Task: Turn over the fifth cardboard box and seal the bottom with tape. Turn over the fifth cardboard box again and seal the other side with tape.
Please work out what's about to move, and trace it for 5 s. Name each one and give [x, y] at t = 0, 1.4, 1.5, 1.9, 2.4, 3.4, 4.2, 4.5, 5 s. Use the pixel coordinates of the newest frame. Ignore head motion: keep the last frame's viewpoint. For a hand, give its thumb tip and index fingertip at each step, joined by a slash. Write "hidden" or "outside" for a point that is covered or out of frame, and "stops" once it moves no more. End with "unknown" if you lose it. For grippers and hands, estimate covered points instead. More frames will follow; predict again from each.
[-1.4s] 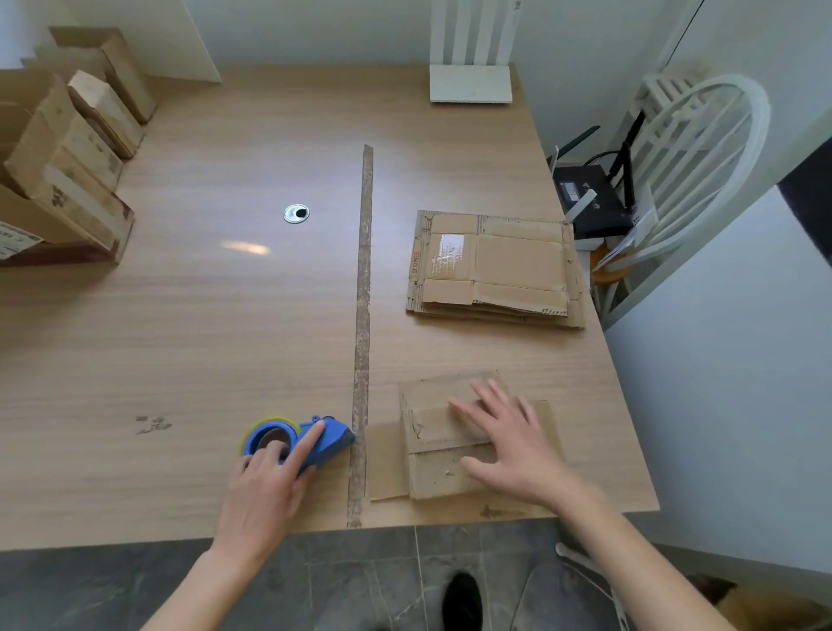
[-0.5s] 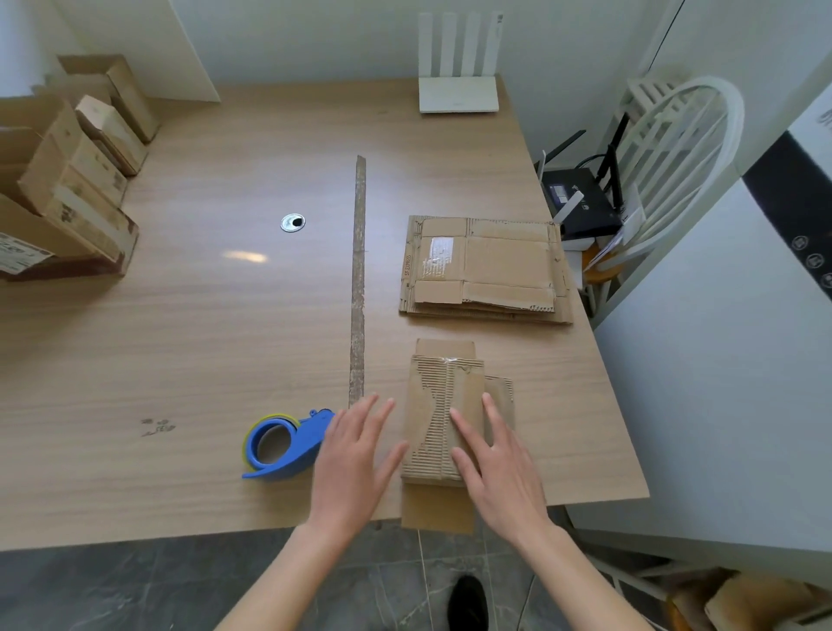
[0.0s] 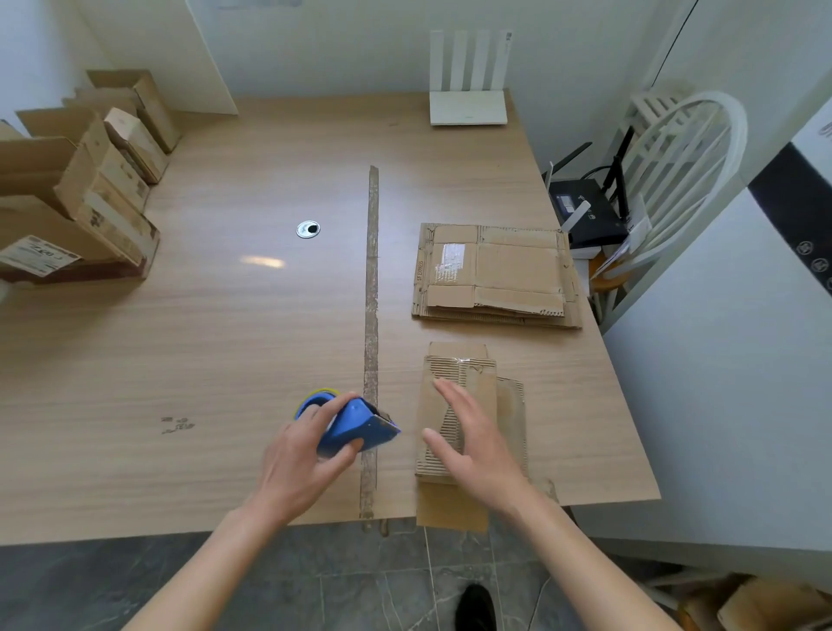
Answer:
blue tape dispenser: [346, 425] [353, 456] [356, 457] [371, 464] [385, 477] [380, 486] [320, 435] stops
small cardboard box with torn surface: [460, 416] [460, 416] [460, 416] [460, 416] [460, 413] [459, 413] [463, 439] [493, 424] [455, 412]
left hand: [356, 442]/[351, 394] [386, 454]/[381, 408] [389, 454]/[385, 406] [405, 460]/[394, 416] [417, 466]/[400, 430] [408, 466]/[382, 442] [335, 458]/[323, 417] [452, 484]/[446, 404] [468, 473]/[457, 412]
right hand: [421, 429]/[432, 377] [513, 464]/[510, 461] [514, 462]/[511, 460] [498, 460]/[506, 445] [431, 451]/[489, 402] [431, 459]/[485, 402] [499, 510]/[484, 423] [559, 453]/[528, 392] [463, 437]/[468, 383]

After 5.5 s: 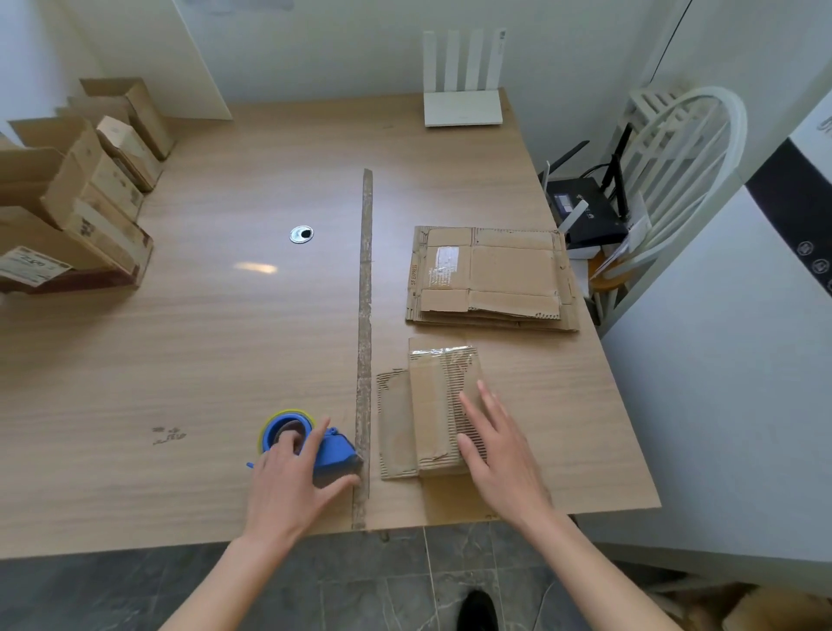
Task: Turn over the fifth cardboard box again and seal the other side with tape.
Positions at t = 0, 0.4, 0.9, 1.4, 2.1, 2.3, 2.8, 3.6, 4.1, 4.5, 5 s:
blue tape dispenser: [309, 446] [338, 437] [350, 439] [346, 467] [372, 465] [380, 464] [337, 488] [389, 468] [343, 446] [315, 436] [326, 432]
small cardboard box with torn surface: [443, 410] [446, 409] [446, 409] [446, 409] [446, 409] [448, 407] [439, 407] [443, 400] [455, 407] [459, 407] [466, 414]
left hand: [354, 477]/[324, 419] [349, 461]/[347, 409] [360, 470]/[366, 410] [373, 460]/[374, 416] [407, 454]/[395, 422] [412, 454]/[400, 420] [364, 471]/[357, 441] [420, 446]/[384, 448] [359, 435]/[332, 416] [375, 438]/[357, 408] [460, 455]/[419, 369]
right hand: [458, 434]/[462, 388] [397, 432]/[387, 389] [392, 419]/[389, 408] [510, 442]/[509, 438] [502, 445]/[525, 404] [464, 422]/[497, 399] [431, 434]/[500, 398] [414, 454]/[501, 402] [423, 463]/[515, 407] [459, 419]/[521, 391] [475, 412]/[499, 380]

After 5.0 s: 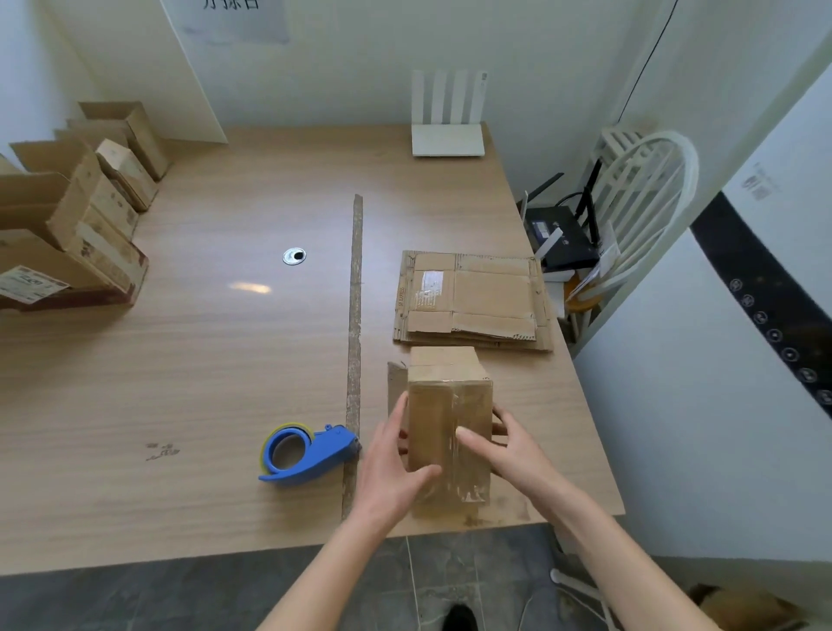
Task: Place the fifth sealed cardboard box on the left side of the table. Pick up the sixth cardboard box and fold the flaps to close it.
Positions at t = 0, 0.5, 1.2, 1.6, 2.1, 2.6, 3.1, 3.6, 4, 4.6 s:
small cardboard box with torn surface: [449, 429] [484, 242] [221, 207] [6, 283] outside [52, 339] [50, 332] stops
left hand: [443, 467]/[406, 388] [412, 251]/[355, 233] [148, 214]/outside outside outside outside outside outside [236, 181]/[226, 123] [461, 283]/[431, 253]
right hand: [456, 428]/[479, 398] [513, 243]/[536, 210] [241, 267]/[255, 40] outside outside [18, 353]/[17, 299] [4, 332]/[15, 273] outside/[86, 197] [339, 203]/[408, 147] [518, 306]/[545, 277]

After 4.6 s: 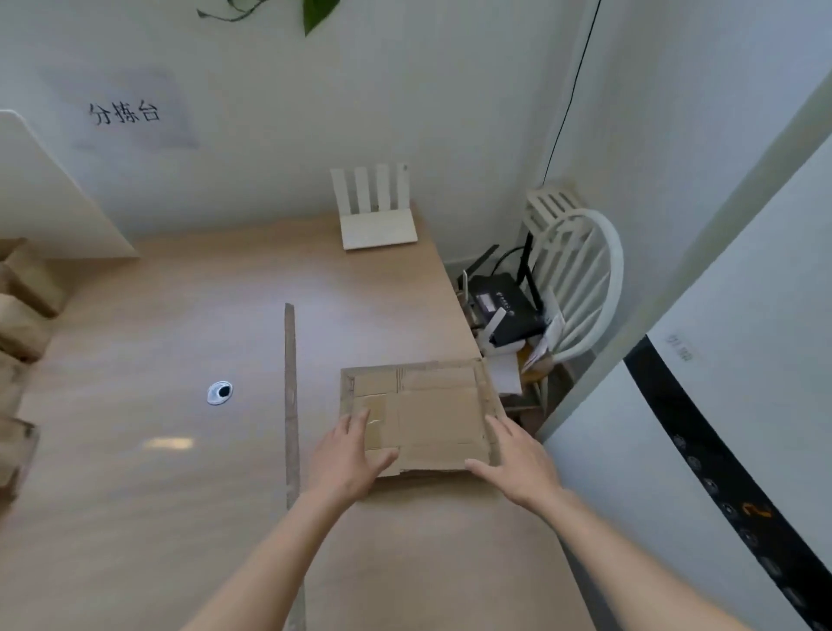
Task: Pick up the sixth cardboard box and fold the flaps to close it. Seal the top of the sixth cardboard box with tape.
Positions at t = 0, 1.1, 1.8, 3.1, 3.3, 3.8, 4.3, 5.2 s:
small plain cardboard box: [426, 427] [432, 517] outside outside outside outside outside outside
left hand: [398, 445]/[363, 402] [424, 583]/[394, 491] outside outside outside/[267, 617] outside/[443, 628] outside/[445, 630] outside
right hand: [464, 458]/[489, 410] [469, 533]/[478, 472] outside outside/[446, 606] outside/[445, 603] outside outside outside

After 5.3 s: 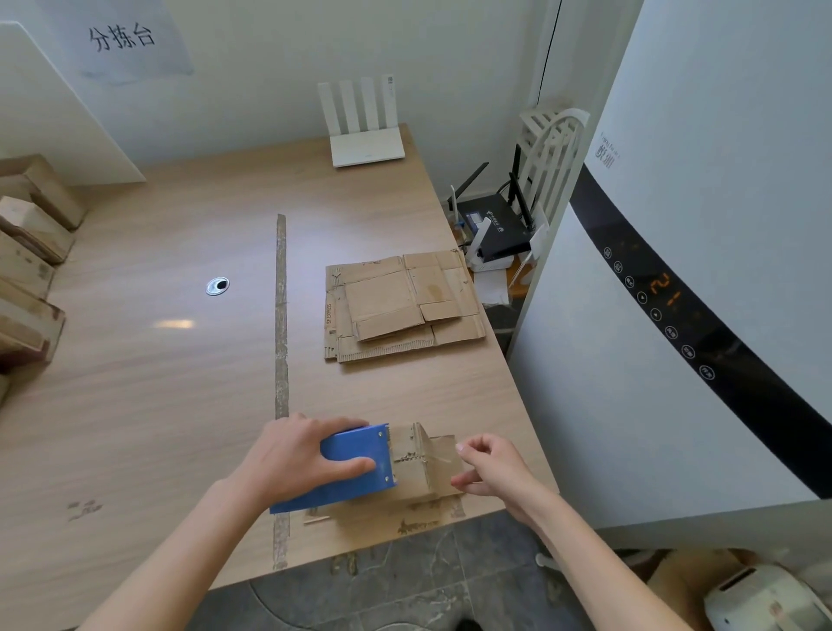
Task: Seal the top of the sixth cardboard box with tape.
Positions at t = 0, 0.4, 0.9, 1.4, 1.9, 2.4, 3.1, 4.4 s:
blue tape dispenser: [338, 467] [351, 466] [343, 465] [351, 459] [345, 465] [232, 511] [231, 493] [216, 488]
small plain cardboard box: [387, 468] [387, 468] [387, 468] [392, 466] [381, 466] [354, 470] [352, 468] [358, 465]
left hand: [372, 459]/[373, 422] [375, 461]/[379, 422] [360, 462]/[368, 423] [366, 457]/[374, 413] [369, 464]/[375, 423] [269, 490]/[269, 475] [276, 477]/[269, 460] [241, 494]/[219, 460]
right hand: [458, 445]/[459, 452] [461, 452]/[464, 457] [444, 443]/[447, 448] [428, 448]/[455, 410] [407, 432]/[421, 408] stops

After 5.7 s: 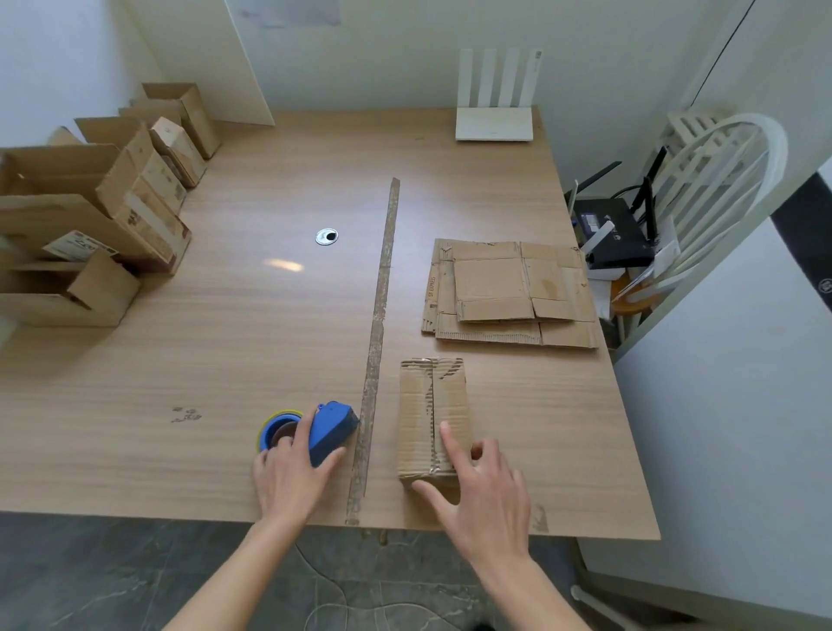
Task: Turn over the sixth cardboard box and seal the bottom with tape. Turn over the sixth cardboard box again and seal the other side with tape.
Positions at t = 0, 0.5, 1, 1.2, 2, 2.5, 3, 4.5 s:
blue tape dispenser: [309, 432] [356, 410] [366, 435] [309, 466] [349, 477] [341, 484] [354, 467] [331, 449]
small plain cardboard box: [433, 420] [438, 426] [438, 426] [438, 426] [438, 426] [439, 424] [434, 423] [482, 427]
left hand: [336, 442]/[309, 408] [360, 422]/[369, 379] [372, 435]/[379, 392] [331, 448]/[334, 433] [371, 457]/[363, 431] [358, 461]/[353, 438] [366, 454]/[342, 445] [374, 443]/[338, 407]
right hand: [415, 484]/[448, 425] [410, 388]/[413, 354] [423, 411]/[419, 410] [481, 438]/[480, 434] [489, 450]/[527, 414] [408, 452]/[487, 408] [407, 470]/[480, 410] [496, 430]/[522, 393]

